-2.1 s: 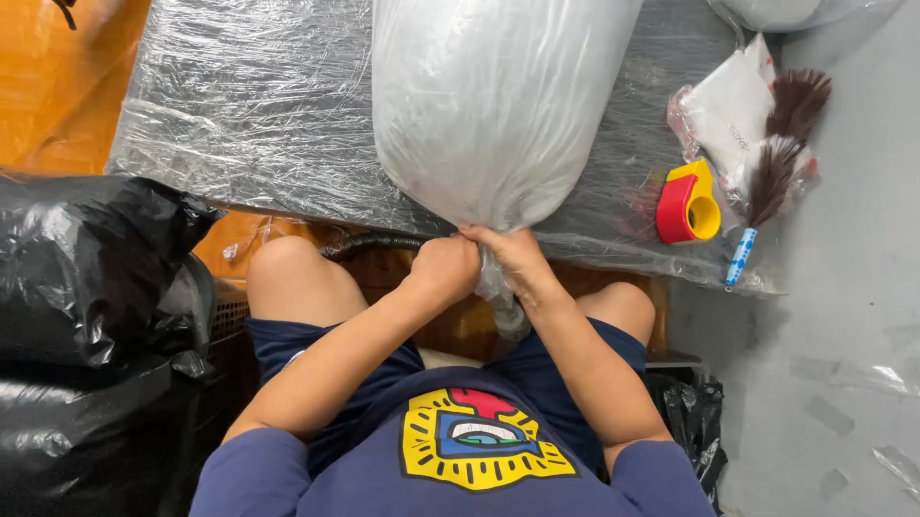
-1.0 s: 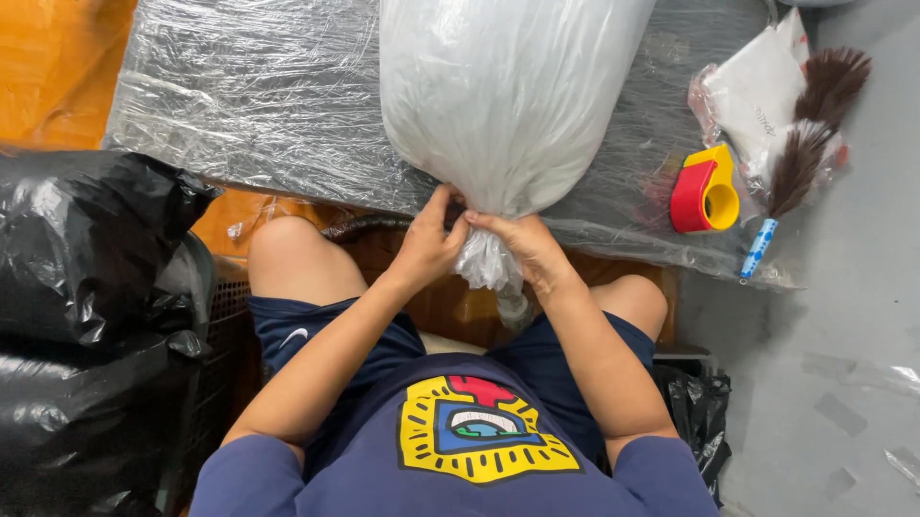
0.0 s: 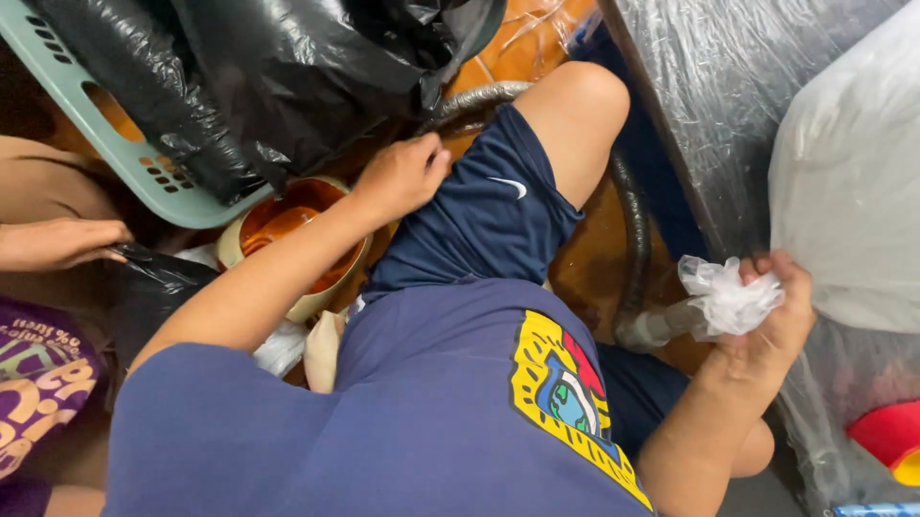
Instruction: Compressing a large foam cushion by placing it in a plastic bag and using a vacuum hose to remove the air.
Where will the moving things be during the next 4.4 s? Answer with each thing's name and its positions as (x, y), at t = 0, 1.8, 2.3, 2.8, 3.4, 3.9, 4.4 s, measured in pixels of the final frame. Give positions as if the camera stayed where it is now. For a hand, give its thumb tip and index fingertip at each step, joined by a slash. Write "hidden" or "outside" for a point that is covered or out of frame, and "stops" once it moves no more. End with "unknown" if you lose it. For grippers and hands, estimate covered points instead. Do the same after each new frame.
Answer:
white foam cushion in clear plastic bag: (860, 194) outside outside outside outside outside outside
vacuum hose: (647, 329) (668, 335) (671, 335) (671, 342) (670, 356) (658, 376) (655, 377)
right hand: (775, 257)/(777, 274) (759, 251)/(745, 263) (763, 250)/(749, 263) (764, 255)/(751, 269) (763, 266)/(762, 280) (725, 288)/(722, 293) (707, 289)/(703, 295)

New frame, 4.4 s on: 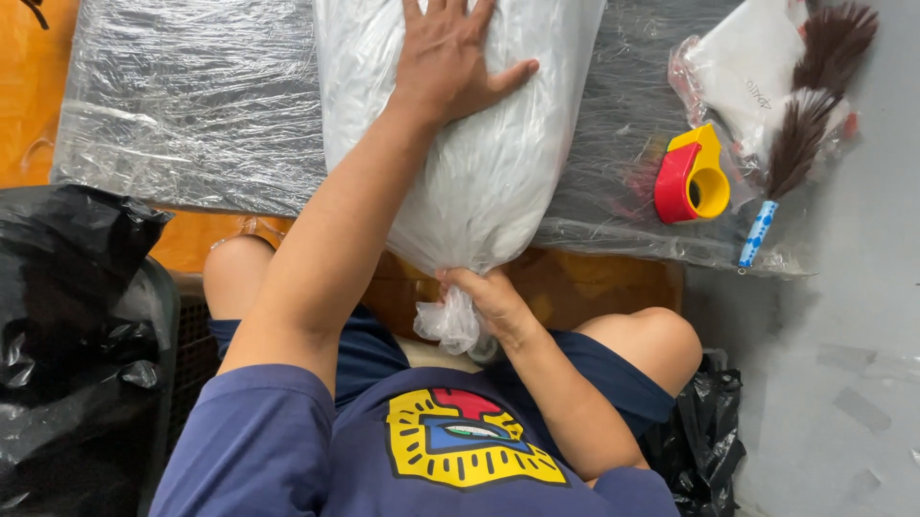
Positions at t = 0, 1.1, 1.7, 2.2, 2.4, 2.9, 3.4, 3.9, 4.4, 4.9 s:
left hand: (539, 62)/outside (526, 69)/outside (523, 71)/outside (521, 74)/outside (521, 76)/(484, 2) (519, 76)/(484, 5) (517, 77)/(483, 8) stops

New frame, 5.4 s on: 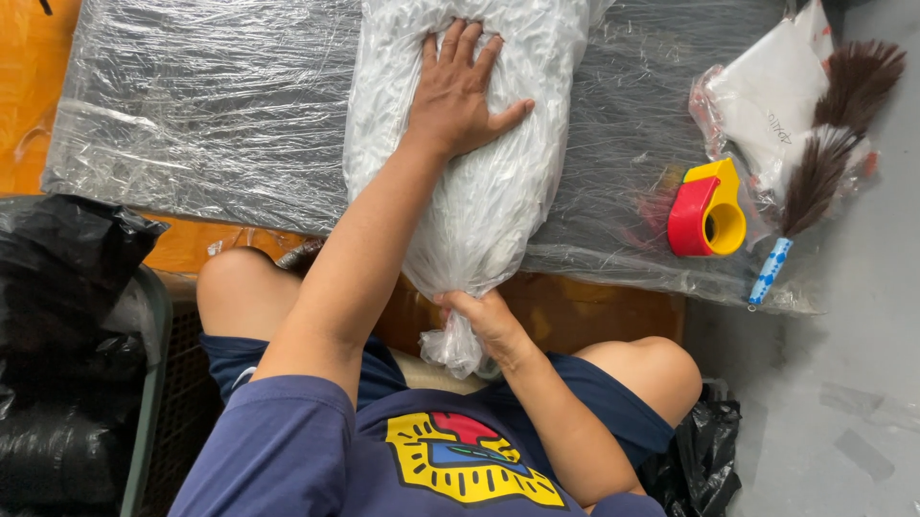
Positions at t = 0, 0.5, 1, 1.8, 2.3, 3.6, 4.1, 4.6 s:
white foam cushion in clear plastic bag: (464, 126) (463, 126) (464, 126) (463, 126) (464, 120) (448, 107) (473, 107) (465, 112)
left hand: (532, 105)/(500, 37) (531, 105)/(499, 38) (531, 104)/(499, 39) (530, 104)/(497, 40) (538, 64)/(497, 31) unknown

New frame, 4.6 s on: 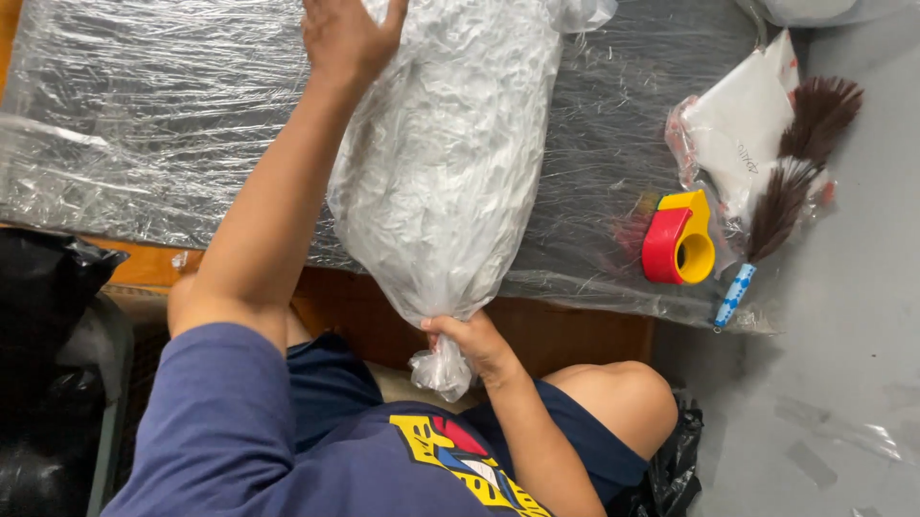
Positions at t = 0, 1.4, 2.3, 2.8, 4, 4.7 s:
white foam cushion in clear plastic bag: (448, 144) (451, 179) (450, 188) (454, 182) (463, 160) (457, 159)

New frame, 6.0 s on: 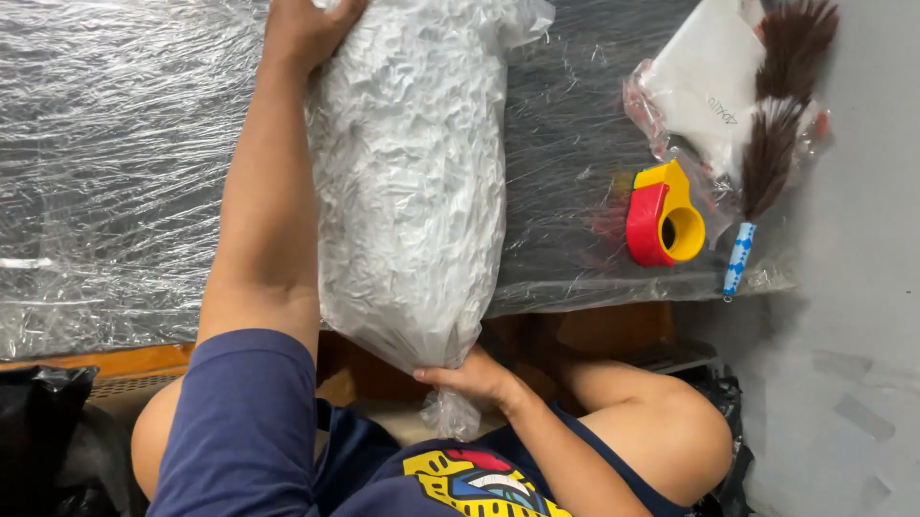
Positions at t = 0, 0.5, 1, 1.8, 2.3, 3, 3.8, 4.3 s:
white foam cushion in clear plastic bag: (413, 172) (407, 164) (399, 177) (402, 209) (396, 214) (411, 211) (412, 226) (410, 219)
vacuum hose: hidden hidden hidden (489, 443) (480, 448) (486, 422) hidden hidden
right hand: (410, 380)/(420, 339) (421, 367)/(429, 320) (417, 374)/(422, 351) (417, 372)/(440, 385) (415, 376)/(440, 391) (420, 371)/(430, 366) (418, 364)/(427, 353) (417, 362)/(425, 346)

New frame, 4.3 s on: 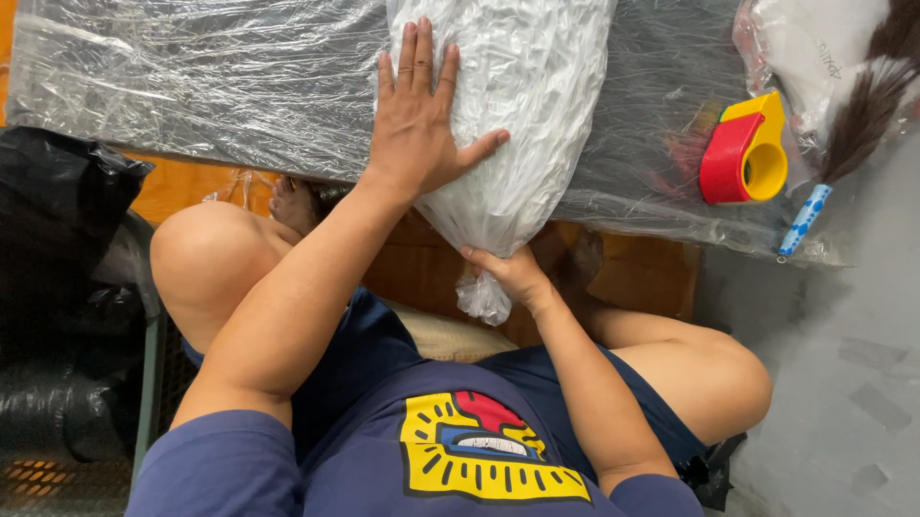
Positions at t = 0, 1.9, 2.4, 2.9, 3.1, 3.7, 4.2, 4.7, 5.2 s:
white foam cushion in clear plastic bag: (500, 86) (499, 53) (493, 45) (488, 73) (501, 58) (504, 67) (513, 61) (503, 52) (505, 59)
left hand: (508, 135)/(452, 39) outside outside (679, 2)/outside (604, 203)/(571, 147) (647, 152)/(572, 139) (454, 52)/(423, 108) (452, 82)/(428, 95) (441, 62)/(434, 83)
right hand: (464, 250)/(472, 241) (452, 259)/(467, 229) (457, 250)/(465, 228) (464, 252)/(472, 219) (473, 250)/(482, 205) (474, 253)/(480, 248) (483, 255)/(503, 270) (485, 247)/(506, 265) (488, 241)/(510, 265)

